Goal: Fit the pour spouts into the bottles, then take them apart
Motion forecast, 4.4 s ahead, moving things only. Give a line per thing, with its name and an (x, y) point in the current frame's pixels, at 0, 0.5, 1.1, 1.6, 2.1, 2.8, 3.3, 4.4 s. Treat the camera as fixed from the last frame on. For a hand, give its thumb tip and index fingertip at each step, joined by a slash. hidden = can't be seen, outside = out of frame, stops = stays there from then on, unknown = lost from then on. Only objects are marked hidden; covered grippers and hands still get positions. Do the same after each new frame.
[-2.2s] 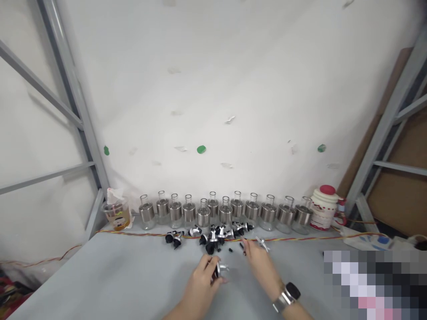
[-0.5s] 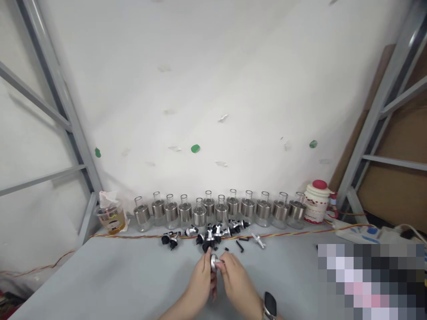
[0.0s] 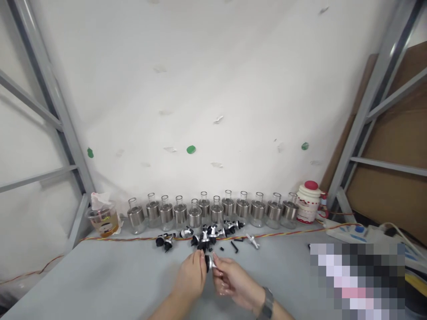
silver pour spout: (211, 262) (240, 238) stops
black spout stopper: (207, 262) (189, 250) (189, 255) stops
silver pour spout: (168, 236) (168, 236) (168, 236) (171, 233) (175, 230) (204, 264) (212, 267) (216, 281)
black spout stopper: (159, 242) (159, 242) (159, 242) (164, 239) (169, 237) (190, 256) (207, 271) (206, 279)
left hand: (203, 255)/(207, 262) (191, 245)/(190, 250) (188, 245)/(185, 242) (165, 246)/(161, 241) (180, 233)/(175, 222) (206, 271)/(206, 252) (212, 280)/(214, 264) (216, 269)/(212, 290)
right hand: (212, 252)/(218, 273) (241, 241)/(237, 245) (246, 243)/(243, 237) (243, 239)/(240, 236) (238, 240)/(233, 230) (217, 262)/(212, 257) (218, 260)/(220, 267) (222, 251)/(223, 264)

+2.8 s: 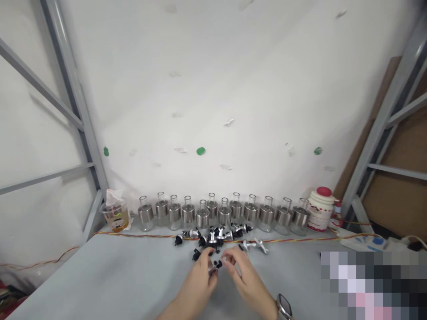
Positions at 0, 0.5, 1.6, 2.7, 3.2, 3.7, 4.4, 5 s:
silver pour spout: (213, 265) (220, 268) (225, 282) (215, 266) (218, 264) (216, 262) (219, 265) (216, 262)
black spout stopper: (199, 256) (215, 272) (215, 279) (211, 276) (209, 268) (211, 267) (213, 265) (212, 261)
left hand: (214, 271)/(215, 253) (221, 281)/(223, 266) (225, 270)/(220, 291) (212, 253)/(216, 277) (217, 259)/(217, 277) (211, 257)/(214, 249) (214, 261)/(217, 267) (212, 251)/(214, 266)
right hand: (226, 263)/(221, 258) (226, 262)/(229, 269) (230, 254)/(231, 267) (218, 268)/(217, 258) (229, 256)/(223, 265) (233, 247)/(230, 254) (224, 255)/(223, 276) (221, 260)/(222, 277)

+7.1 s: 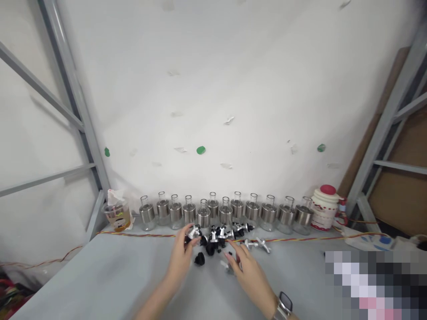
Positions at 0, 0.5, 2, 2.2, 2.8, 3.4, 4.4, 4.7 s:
silver pour spout: (193, 234) (219, 259) (224, 271) (225, 269) (221, 265) (220, 264) (220, 261) (238, 242)
black spout stopper: (187, 239) (212, 261) (218, 274) (218, 274) (216, 264) (216, 263) (214, 261) hidden
left hand: (193, 236)/(193, 226) (220, 268)/(221, 251) (228, 281)/(226, 271) (224, 277)/(227, 264) (216, 262)/(220, 250) (214, 259)/(219, 264) (212, 248)/(218, 266) (187, 233)/(190, 244)
right hand: (229, 255)/(227, 243) (226, 254)/(228, 263) (224, 260)/(225, 268) (237, 246)/(233, 261) (224, 254)/(223, 271) (222, 259)/(221, 270) (224, 261)/(223, 271) (241, 243)/(238, 251)

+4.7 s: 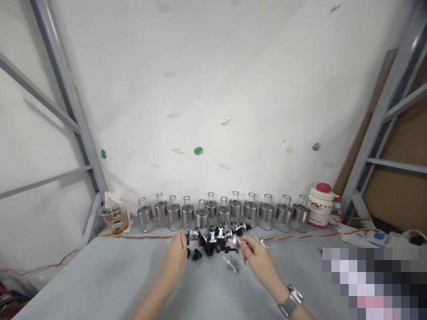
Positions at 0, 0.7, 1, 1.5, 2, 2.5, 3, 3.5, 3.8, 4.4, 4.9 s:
silver pour spout: (236, 241) (234, 256) stops
silver pour spout: (194, 234) (194, 234) (194, 233) (190, 232) (208, 255) (216, 268) (220, 269) (211, 259) (214, 263) (221, 270) (218, 260)
black spout stopper: hidden hidden hidden (189, 238) (199, 254) (212, 274) (215, 275) (204, 264) (207, 266) (216, 276) (212, 266)
left hand: (185, 233)/(189, 244) (191, 242)/(193, 229) (190, 241)/(194, 232) (185, 239)/(192, 228) (214, 258)/(209, 246) (222, 275)/(221, 261) (226, 277)/(216, 286) (219, 263)/(213, 261) (217, 267)/(212, 263) (223, 274)/(222, 263) (222, 269)/(219, 255)
right hand: (239, 242)/(237, 250) (242, 251)/(240, 236) (241, 248)/(238, 237) (239, 249)/(232, 241) (229, 255)/(221, 254) (225, 259)/(224, 266) (223, 257)/(229, 270) (242, 246)/(242, 249) (237, 246)/(232, 244) (225, 261)/(228, 267) (243, 239)/(243, 252)

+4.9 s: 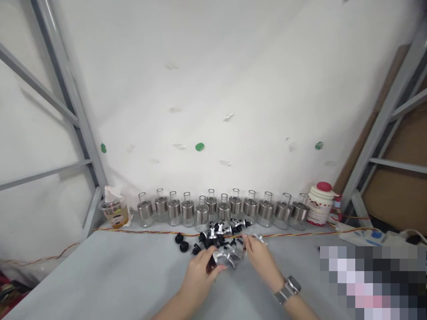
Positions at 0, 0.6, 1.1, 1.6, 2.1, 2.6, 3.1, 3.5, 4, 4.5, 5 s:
silver pour spout: (218, 256) (218, 257) (220, 258) (220, 267) (223, 264) (221, 263) (221, 262) (217, 261) (218, 261) (225, 250) (226, 251)
black spout stopper: (211, 261) (213, 258) (214, 254) (216, 263) (220, 261) (216, 265) (217, 262) (214, 261) (213, 262) (201, 251) hidden
left hand: (221, 264)/(218, 251) (213, 258)/(218, 240) (215, 259)/(215, 252) (215, 266)/(217, 266) (216, 266)/(217, 267) (213, 253)/(220, 267) (214, 259)/(216, 263) (212, 250)/(217, 260) (211, 248)/(213, 264) (201, 236)/(204, 254) (197, 238)/(199, 229)
right hand: (243, 236)/(242, 248) (223, 245)/(225, 267) (223, 251)/(225, 274) (222, 250)/(228, 282) (221, 251)/(226, 273) (223, 258)/(222, 268) (223, 248)/(228, 274) (220, 259)/(220, 271) (220, 254)/(226, 272) (231, 250)/(230, 259) unknown

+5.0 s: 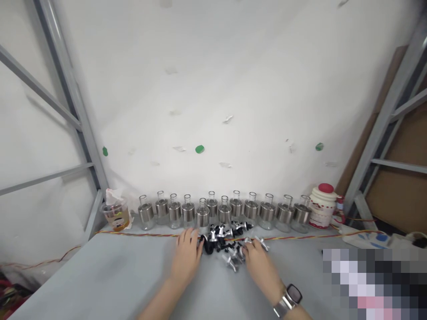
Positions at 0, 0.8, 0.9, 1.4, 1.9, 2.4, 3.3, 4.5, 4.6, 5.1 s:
silver pour spout with black stopper: (211, 238) (201, 235) (200, 242) (211, 244) (212, 250) (221, 262) (222, 266) (223, 264) (224, 268) (213, 257)
left hand: (198, 241)/(200, 232) (198, 244)/(199, 225) (201, 244)/(198, 223) (209, 251)/(210, 234) (212, 256)/(215, 240) (217, 274)/(216, 239) (209, 265)/(225, 259) (215, 271)/(225, 257) (216, 273)/(225, 259) (219, 261)/(217, 252)

